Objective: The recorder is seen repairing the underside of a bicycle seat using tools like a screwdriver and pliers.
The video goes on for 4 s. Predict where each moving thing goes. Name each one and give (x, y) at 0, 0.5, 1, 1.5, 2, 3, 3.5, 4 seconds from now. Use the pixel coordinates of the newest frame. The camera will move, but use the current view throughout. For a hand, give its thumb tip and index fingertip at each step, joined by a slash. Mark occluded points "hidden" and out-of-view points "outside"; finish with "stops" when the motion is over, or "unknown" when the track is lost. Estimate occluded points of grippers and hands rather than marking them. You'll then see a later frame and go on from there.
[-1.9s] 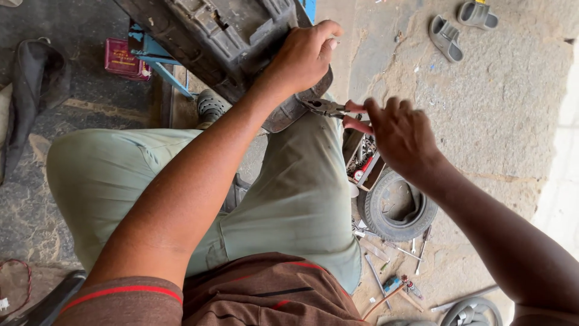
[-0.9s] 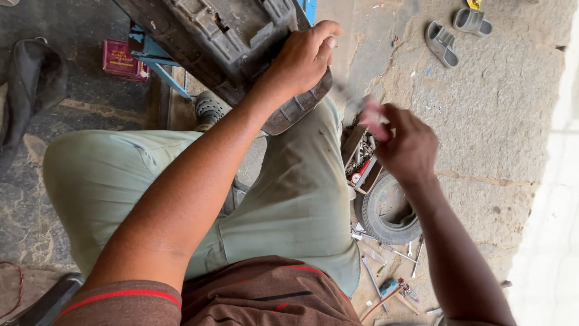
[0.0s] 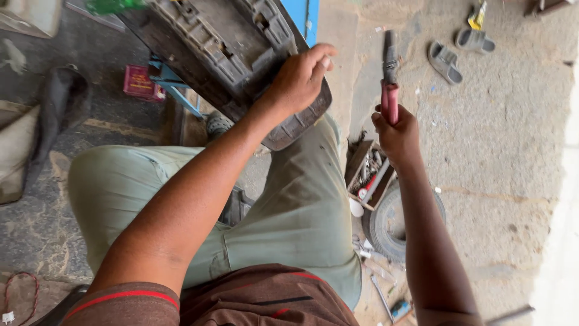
dark gray plastic seat base: (226, 47) (221, 32) outside (177, 30) (230, 26) (232, 39) (224, 32) (224, 32)
red-handled pliers: (390, 83) (366, 7) outside (324, 59) (351, 94) (319, 119) (305, 67) (211, 61)
yellow screwdriver with green handle: (122, 5) (122, 5) (177, 6) (149, 118) (172, 86) (161, 57) (108, 20) hidden
left hand: (328, 58)/(334, 52) outside outside (116, 42)/(81, 8) (168, 0)/outside outside outside (280, 147)/(293, 146)
right hand: (376, 115)/(378, 109) (344, 29)/(336, 46) (289, 8)/(290, 32) (289, 84)/(290, 92) (311, 107)/(313, 103) (283, 138)/(289, 129) (276, 96)/(284, 95) (229, 80)/(222, 91)

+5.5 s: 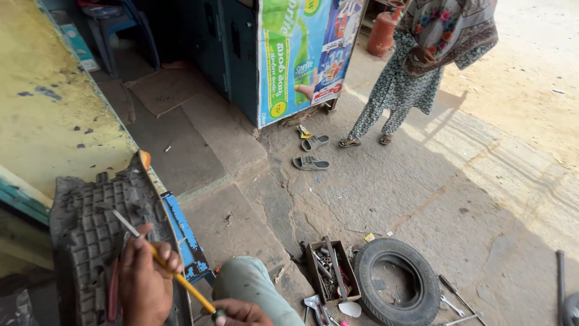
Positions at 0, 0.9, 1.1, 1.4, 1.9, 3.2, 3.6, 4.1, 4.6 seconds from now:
dark gray plastic seat base: (104, 240) (138, 224) (129, 239) (126, 254) (123, 248) (76, 282) (115, 272) (138, 260) (144, 263)
red-handled pliers: (115, 276) (115, 276) (115, 276) (115, 276) (115, 276) (98, 287) (244, 271) (211, 270) (210, 267)
yellow screwdriver with green handle: (176, 276) (222, 262) (233, 291) (205, 308) (259, 298) (69, 245) (69, 245) (106, 237) (106, 244)
left hand: (139, 238)/(152, 227) (163, 231)/(139, 214) (162, 238)/(128, 218) (162, 237)/(124, 216) (152, 228)/(122, 214) (77, 310)/(85, 282) (122, 237)/(119, 228) (137, 241)/(122, 240) (134, 241)/(120, 241)
right hand: (241, 309)/(235, 299) (258, 285)/(247, 268) (280, 301)/(267, 285) (265, 303)/(240, 291) (297, 282)/(287, 279) (127, 256)/(126, 247) (240, 297)/(233, 290) (208, 275)/(187, 269) (206, 264)/(182, 268)

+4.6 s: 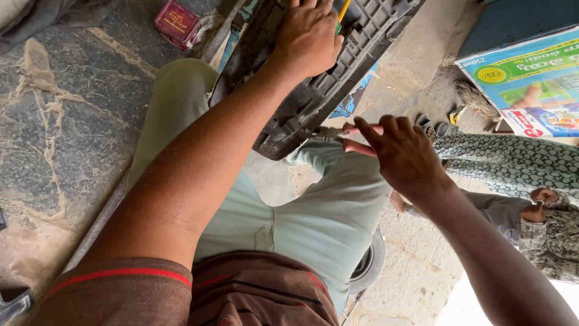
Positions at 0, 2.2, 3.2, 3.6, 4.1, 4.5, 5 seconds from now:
dark gray plastic seat base: (312, 59) (345, 70) (367, 70) (366, 68) (367, 62) (391, 76) (391, 76)
red-handled pliers: (348, 138) outside (379, 40) stops
yellow screwdriver with green handle: (344, 12) outside (402, 199) (401, 197) (448, 190) (414, 157) (446, 57)
left hand: (341, 35)/(330, 16) outside (344, 119)/(370, 73) (340, 120)/(368, 71) (336, 121)/(362, 75) (355, 130)/(371, 126) (350, 124)/(355, 116)
right hand: (370, 144)/(356, 121) (378, 15)/(383, 8) (378, 238)/(381, 202) (378, 238)/(378, 202) (419, 192)/(399, 169) (404, 159)/(397, 168) (455, 80)/(490, 50)

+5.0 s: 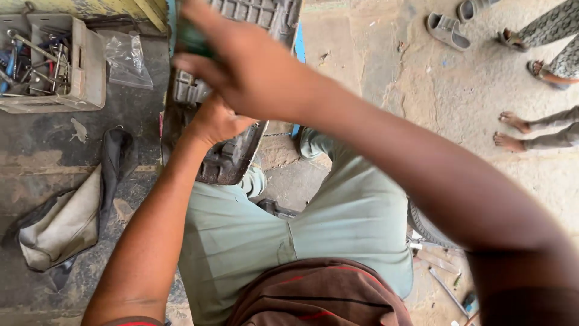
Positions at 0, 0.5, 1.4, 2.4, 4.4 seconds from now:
dark gray plastic seat base: (231, 72) (231, 72) (215, 83) (219, 93) (257, 91)
red-handled pliers: (226, 36) (226, 36) (276, 78) (285, 138) (286, 137)
yellow screwdriver with green handle: (194, 41) (151, 85) (180, 46) (186, 59) hidden
left hand: (260, 118)/(259, 108) (217, 96)/(230, 94) (192, 64)/(188, 47) (195, 58)/(184, 53) (317, 47)/(314, 57)

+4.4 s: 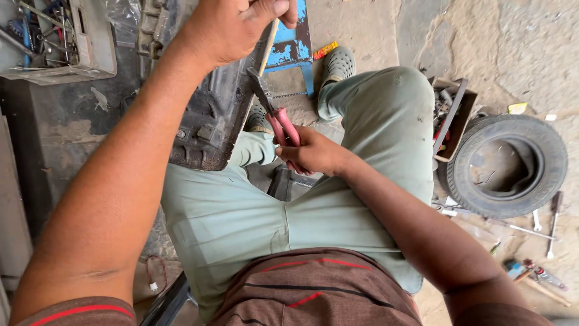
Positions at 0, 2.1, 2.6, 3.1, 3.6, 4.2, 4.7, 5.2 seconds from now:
dark gray plastic seat base: (213, 72) hidden (198, 71) stops
red-handled pliers: (277, 116) (345, 59) (254, 96) (293, 92) (265, 125) (253, 116) (260, 137) (265, 144)
yellow screwdriver with green handle: hidden hidden (142, 13) (241, 4) (141, 15) (170, 33) (173, 32) (275, 33)
right hand: (275, 151)/(276, 147) (296, 95)/(299, 93) (254, 126)/(256, 124) (274, 128)/(278, 120) (263, 158)/(258, 153) (244, 141)/(248, 143) (258, 160)/(256, 160) (259, 171)/(259, 165)

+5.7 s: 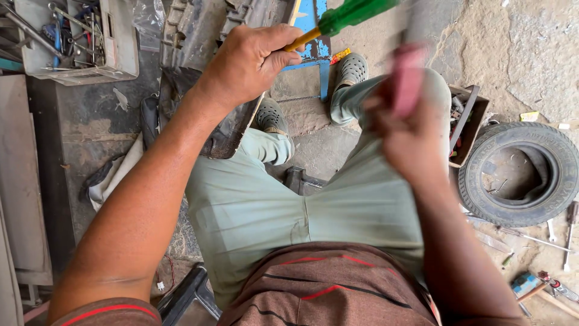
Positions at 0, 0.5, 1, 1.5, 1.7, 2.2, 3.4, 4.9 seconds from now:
red-handled pliers: (409, 59) (530, 100) (343, 114) (269, 120) (273, 118) (341, 94) (572, 69) (304, 108)
yellow screwdriver with green handle: (312, 34) (312, 38) (163, 14) (188, 36) (193, 38) (190, 43) (305, 1) (117, 4)
left hand: (303, 58)/(302, 40) (300, 63)/(300, 45) outside (168, 2)/(175, 9) (173, 4)/(179, 11) (175, 6)/(181, 9) (301, 16)/outside outside
right hand: (374, 106)/(380, 96) (430, 103)/(499, 51) (323, 146)/(320, 123) (259, 141)/(257, 128) (263, 141)/(263, 133) (349, 125)/(351, 101) (494, 45)/(546, 15) (298, 129)/(295, 110)

